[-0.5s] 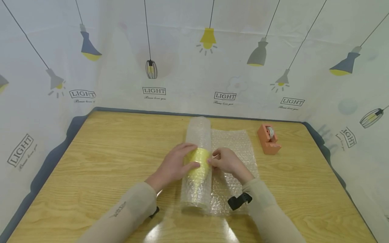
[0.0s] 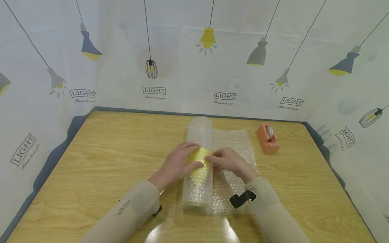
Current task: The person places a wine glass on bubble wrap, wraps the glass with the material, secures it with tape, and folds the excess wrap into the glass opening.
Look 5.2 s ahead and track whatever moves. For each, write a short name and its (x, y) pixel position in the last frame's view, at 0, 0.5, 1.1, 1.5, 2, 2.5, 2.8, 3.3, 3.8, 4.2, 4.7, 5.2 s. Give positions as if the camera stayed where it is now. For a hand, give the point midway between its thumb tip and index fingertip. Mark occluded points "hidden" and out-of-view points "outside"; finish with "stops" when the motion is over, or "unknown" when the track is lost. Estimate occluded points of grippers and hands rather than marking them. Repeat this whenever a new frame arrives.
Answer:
yellow wine glass: (200, 170) (202, 171) (205, 171) (203, 169) (202, 169) (204, 169) (206, 169) (207, 169) (208, 170) (210, 170) (210, 170) (213, 171)
bubble wrap sheet: (208, 172) (209, 172) (211, 172) (210, 172) (210, 172) (212, 173) (212, 173) (213, 172) (214, 173) (215, 173) stops
left hand: (202, 153) (205, 153) (209, 154) (201, 153) (196, 156) (199, 156) (200, 157) (203, 157) (207, 157) (209, 157) (210, 157) (215, 158)
right hand: (207, 158) (208, 160) (210, 157) (210, 157) (210, 157) (212, 159) (214, 160) (216, 160) (219, 160) (220, 160) stops

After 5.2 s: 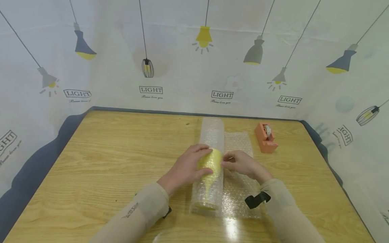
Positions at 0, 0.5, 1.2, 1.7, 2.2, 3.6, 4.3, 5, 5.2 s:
yellow wine glass: (210, 171) (212, 172) (215, 172) (215, 171) (213, 171) (217, 172) (222, 173) (226, 173) (227, 173)
bubble wrap sheet: (215, 173) (217, 173) (219, 173) (219, 174) (218, 173) (221, 173) (224, 173) (227, 173) (227, 173)
right hand: (220, 161) (220, 159) (221, 162) (222, 163) (220, 163) (226, 161) (229, 161) (232, 163) (232, 162)

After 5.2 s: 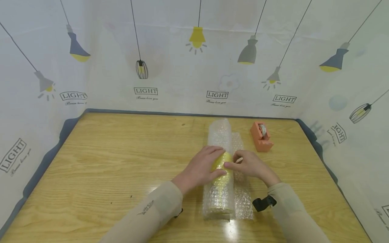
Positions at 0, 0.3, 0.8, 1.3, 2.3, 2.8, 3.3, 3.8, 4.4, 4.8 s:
left hand: (225, 158) (226, 158) (212, 157) (205, 159) (213, 160) (217, 160) unknown

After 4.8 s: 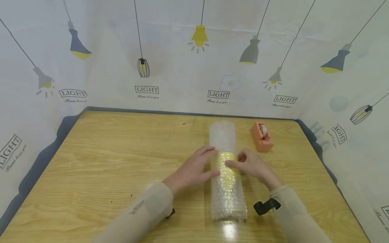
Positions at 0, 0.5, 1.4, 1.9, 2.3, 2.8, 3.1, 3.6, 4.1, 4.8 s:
yellow wine glass: (227, 173) (223, 174) (223, 173) (224, 173) (226, 173) (228, 172) (228, 173) (226, 173) (220, 172) (217, 173)
bubble wrap sheet: (227, 172) (222, 172) (222, 171) (224, 171) (225, 171) (228, 170) (228, 171) (225, 171) (220, 170) (217, 170)
left hand: (219, 158) (210, 158) (215, 157) (218, 157) (220, 157) (225, 157) (225, 157) (218, 159) (212, 159) (212, 160)

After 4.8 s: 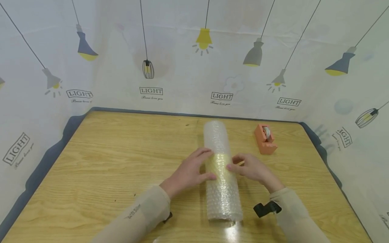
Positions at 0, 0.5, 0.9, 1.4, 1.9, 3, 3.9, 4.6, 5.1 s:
yellow wine glass: (220, 174) (222, 174) (225, 174) (229, 175) (231, 175) (229, 175) (223, 174) (225, 174) (229, 174)
bubble wrap sheet: (220, 171) (222, 172) (224, 172) (228, 172) (230, 172) (229, 172) (223, 172) (225, 172) (228, 172)
left hand: (215, 161) (219, 161) (223, 162) (231, 162) (231, 162) (221, 166) (218, 165) (223, 165) (227, 164)

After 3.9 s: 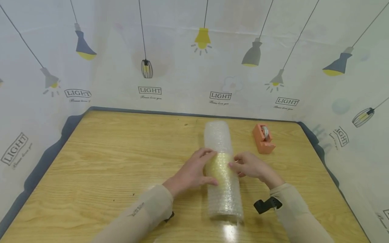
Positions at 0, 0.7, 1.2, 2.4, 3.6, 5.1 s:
left hand: (217, 164) (222, 164) (226, 163) (220, 161) (227, 162) (226, 163)
right hand: (228, 162) (229, 160) (230, 163) (229, 160) (234, 166) (253, 149)

